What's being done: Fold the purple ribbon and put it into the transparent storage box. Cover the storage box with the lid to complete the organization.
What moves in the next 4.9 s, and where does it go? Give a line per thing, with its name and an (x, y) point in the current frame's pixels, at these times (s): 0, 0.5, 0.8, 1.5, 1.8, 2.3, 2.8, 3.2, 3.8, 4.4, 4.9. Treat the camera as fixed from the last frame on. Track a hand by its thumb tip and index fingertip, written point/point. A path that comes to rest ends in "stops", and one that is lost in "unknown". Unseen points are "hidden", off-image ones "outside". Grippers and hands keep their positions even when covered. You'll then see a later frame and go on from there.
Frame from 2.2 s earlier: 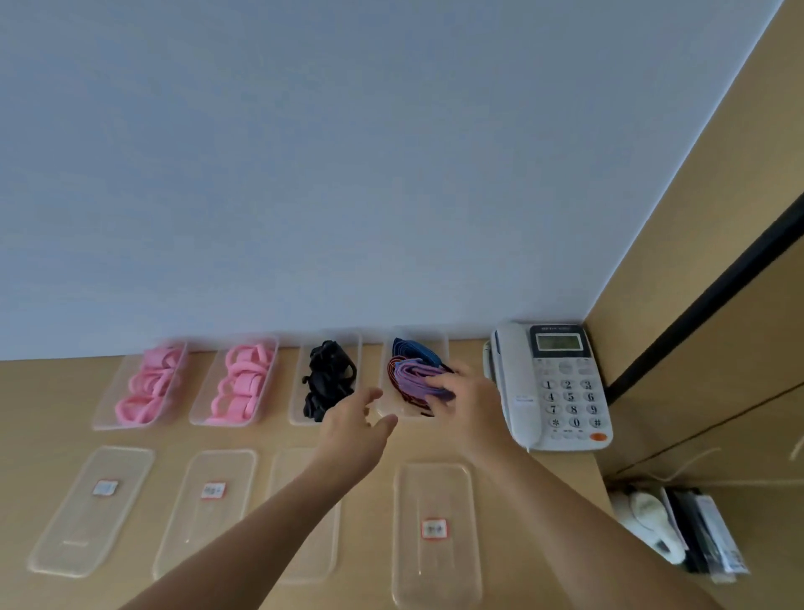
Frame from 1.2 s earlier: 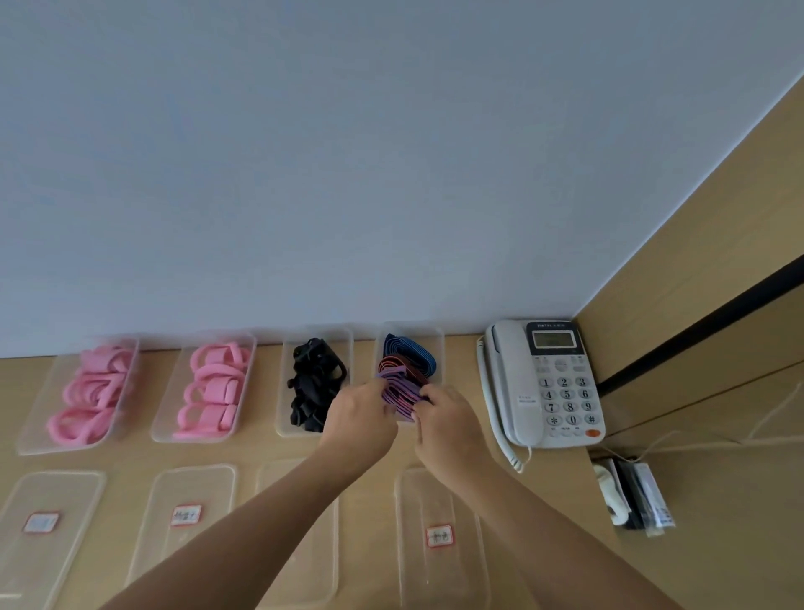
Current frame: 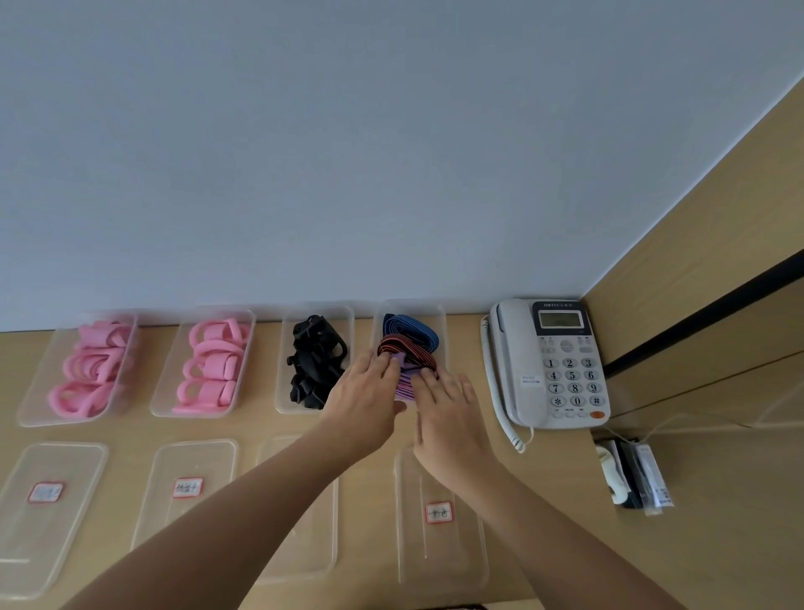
clear labeled plastic lid: (440, 519) (440, 519) (438, 520) (423, 417) (414, 349) (412, 344) (418, 351) stops
left hand: (408, 399)/(397, 346) (381, 441)/(384, 422) (373, 485)/(380, 472) (342, 413)/(348, 401) (338, 372)/(346, 365) (361, 340)/(360, 355) (377, 351)/(378, 349) (384, 351)/(381, 345) (390, 345)/(396, 301) (397, 346)/(402, 301) (404, 416)/(401, 308)
right hand: (421, 419)/(419, 373) (447, 483)/(463, 458) (396, 524)/(452, 477) (375, 444)/(419, 398) (371, 368)/(408, 326) (374, 364)/(411, 326) (388, 364)/(424, 329) (383, 371)/(415, 328) (372, 375)/(416, 329) (423, 333)/(444, 305) (420, 334)/(444, 309)

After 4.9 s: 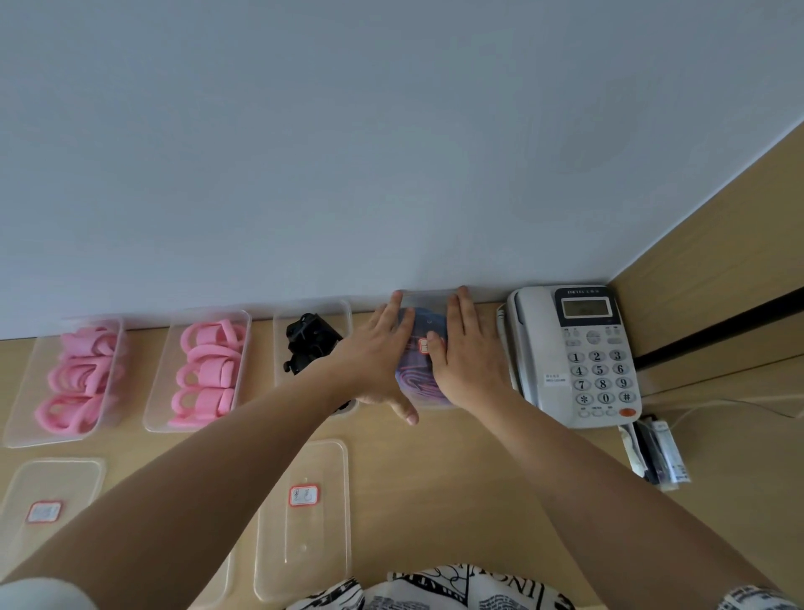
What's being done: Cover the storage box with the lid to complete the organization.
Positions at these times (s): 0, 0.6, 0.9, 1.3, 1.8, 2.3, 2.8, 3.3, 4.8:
clear labeled plastic lid: (304, 516) (304, 516) (304, 516) (304, 515) (298, 477) (308, 352) (313, 352) (317, 356) (318, 359)
left hand: (417, 422)/(409, 302) (388, 384)/(389, 352) (305, 427)/(306, 409) (197, 536)/(196, 514) (204, 474)/(212, 446) (255, 371)/(255, 380) (265, 359)/(274, 362) (266, 356)/(277, 304) (278, 348)/(290, 311)
right hand: (431, 331)/(456, 300) (431, 379)/(438, 365) (364, 447)/(371, 440) (233, 547)/(291, 481) (231, 528)/(279, 464) (260, 383)/(300, 328) (257, 385)/(299, 331) (261, 383)/(300, 323) (250, 411)/(307, 332)

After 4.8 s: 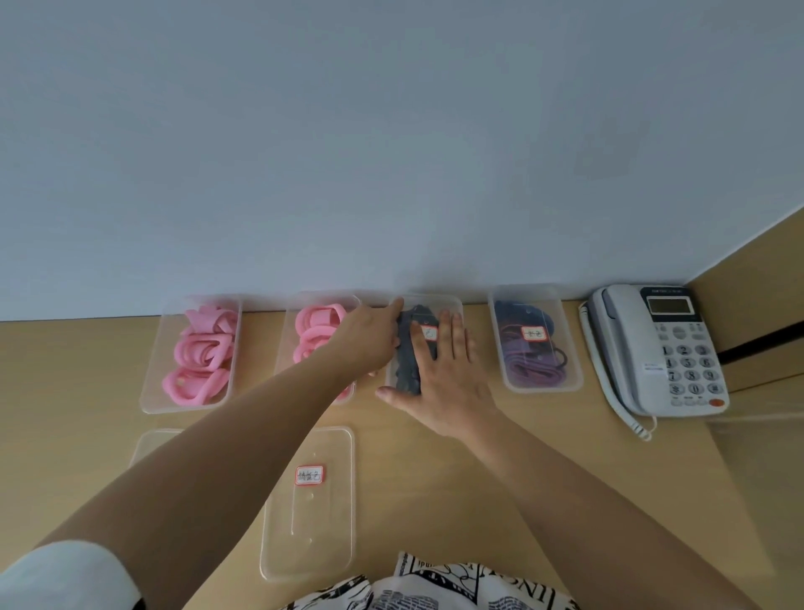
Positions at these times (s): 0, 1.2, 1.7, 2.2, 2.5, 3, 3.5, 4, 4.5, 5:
clear labeled plastic lid: (309, 499) (305, 500) (319, 405) (321, 342) stops
left hand: (389, 331)/(396, 298) (209, 512)/(215, 492) (238, 401)/(244, 383) (271, 341)/(268, 336) (277, 340)/(283, 335) (286, 339)/(284, 319) (289, 334)/(291, 287) (289, 333)/(291, 287) (243, 344)/(250, 323) (112, 477)/(117, 452)
right hand: (378, 385)/(417, 317) (243, 544)/(279, 469) (257, 444)/(289, 371) (268, 364)/(303, 314) (271, 354)/(308, 310) (268, 350)/(304, 300) (288, 344)/(340, 297) (257, 383)/(304, 321) (257, 382)/(303, 315) (161, 490)/(182, 481)

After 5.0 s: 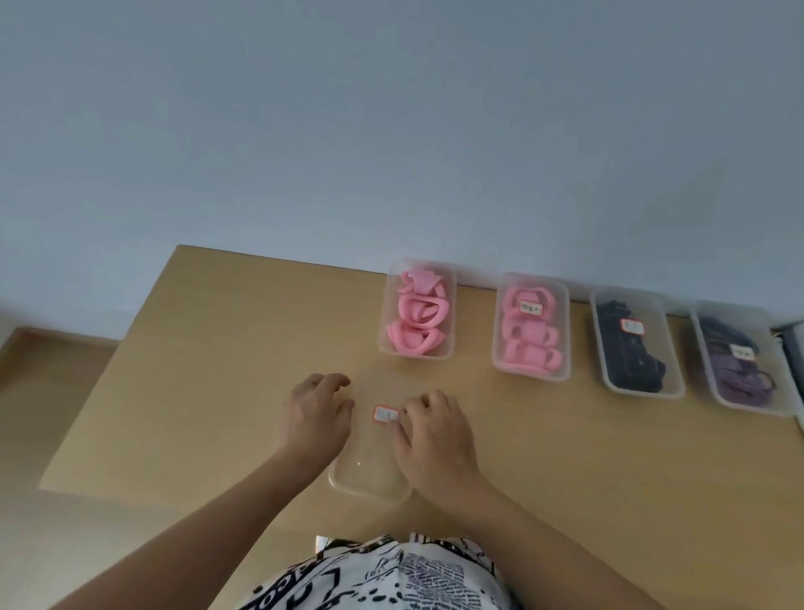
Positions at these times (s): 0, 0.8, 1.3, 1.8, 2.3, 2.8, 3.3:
clear labeled plastic lid: (378, 434) (381, 424) (421, 307) (420, 312) stops
left hand: (344, 403)/(346, 384) (333, 378)/(335, 365) (367, 299)/(377, 301) (385, 295)/(388, 300) (384, 298)/(384, 301) (382, 304)/(394, 260) (384, 300)/(400, 267)
right hand: (395, 424)/(408, 420) (332, 460)/(364, 400) (379, 320)/(408, 276) (375, 314)/(407, 280) (381, 311)/(407, 282) (397, 307)/(420, 274) (399, 315)/(423, 279)

